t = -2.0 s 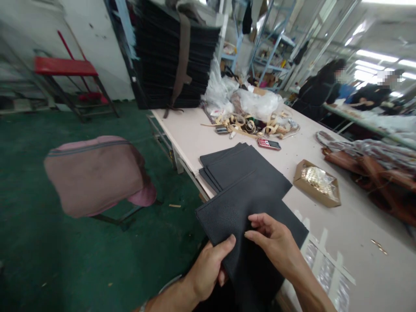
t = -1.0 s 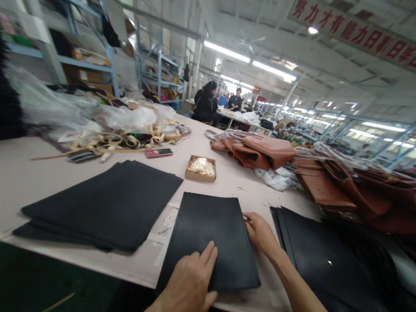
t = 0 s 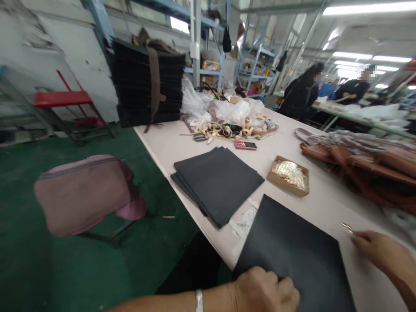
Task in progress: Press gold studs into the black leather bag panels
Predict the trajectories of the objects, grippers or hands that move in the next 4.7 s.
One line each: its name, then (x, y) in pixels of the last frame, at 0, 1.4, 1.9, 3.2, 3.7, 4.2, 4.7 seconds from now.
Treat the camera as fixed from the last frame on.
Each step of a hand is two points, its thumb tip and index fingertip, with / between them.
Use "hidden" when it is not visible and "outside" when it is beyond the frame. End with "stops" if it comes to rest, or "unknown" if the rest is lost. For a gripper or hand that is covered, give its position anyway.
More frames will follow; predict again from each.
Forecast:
black leather panel: (296, 258) (290, 253) (299, 259) outside stops
black leather panel: (220, 180) (220, 180) (220, 180) (220, 180) (220, 180) (212, 180) (213, 214)
small gold stud: hidden (289, 277) (286, 262) outside stops
left hand: outside/(290, 297) outside/(295, 308) outside (291, 258)/(318, 284) (232, 227)/(258, 240) (182, 206)/(194, 203) (197, 218)/(201, 209)
right hand: (347, 236)/(348, 239) (291, 276)/(296, 279) outside outside (247, 271)/(236, 265) (224, 189)/(221, 191) (218, 218)/(219, 220)

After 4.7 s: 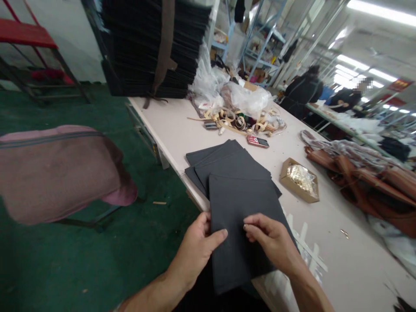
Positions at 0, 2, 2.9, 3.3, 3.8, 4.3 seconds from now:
black leather panel: (247, 227) (318, 268) (315, 266) (319, 267) (311, 261) (310, 261)
small gold stud: (245, 227) hidden hidden hidden (315, 284) (312, 281)
left hand: (230, 231)/(226, 217) outside/(330, 294) (310, 295)/(321, 294) outside/(325, 295) outside/(325, 300) outside/(325, 300)

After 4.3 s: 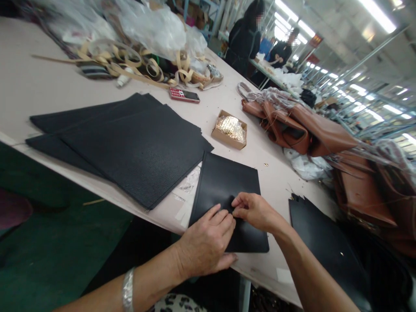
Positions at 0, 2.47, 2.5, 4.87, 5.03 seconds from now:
black leather panel: (229, 199) (331, 252) (334, 255) (328, 243) (336, 239)
stack of studded black panels: (327, 256) (327, 256) (327, 256) (322, 247) (330, 241)
small gold stud: (233, 213) (340, 258) (340, 260) (337, 253) (342, 252)
left hand: (237, 258)/(238, 223) (331, 234)/(308, 217) (328, 232)/(305, 216) (322, 229)/(304, 221) unknown
right hand: (236, 214)/(233, 209) (371, 291)/(362, 289) (370, 291)/(361, 289) (365, 275)/(351, 264) (372, 279)/(357, 264)

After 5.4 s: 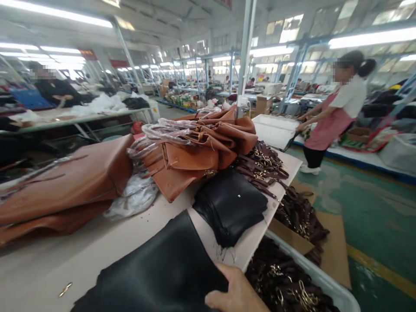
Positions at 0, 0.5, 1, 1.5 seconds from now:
black leather panel: (159, 277) (234, 201) (229, 197) (231, 201)
stack of studded black panels: (159, 284) (236, 206) (230, 199) (231, 203)
small gold stud: (204, 251) (240, 205) (240, 197) (243, 200)
right hand: (212, 306)/(199, 274) (254, 197)/(252, 192) (250, 186)/(250, 185) (247, 183)/(249, 183)

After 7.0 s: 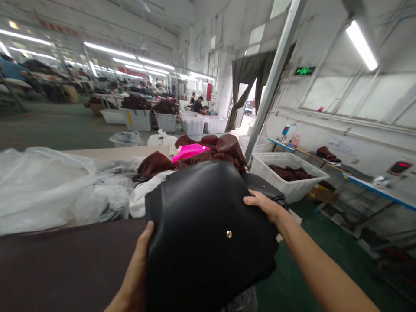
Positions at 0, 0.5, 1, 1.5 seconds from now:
black leather panel: (208, 234) (215, 195) (218, 195) (221, 198)
stack of studded black panels: (208, 243) (217, 204) (221, 202) (224, 206)
small gold stud: (229, 234) (225, 192) (227, 190) (230, 193)
left hand: (159, 228)/(174, 229) (195, 210)/(200, 211) (193, 201)/(198, 204) (202, 199)/(193, 197)
right hand: (244, 201)/(236, 197) (240, 194)/(237, 186) (230, 173)/(226, 170) (213, 172)/(213, 178)

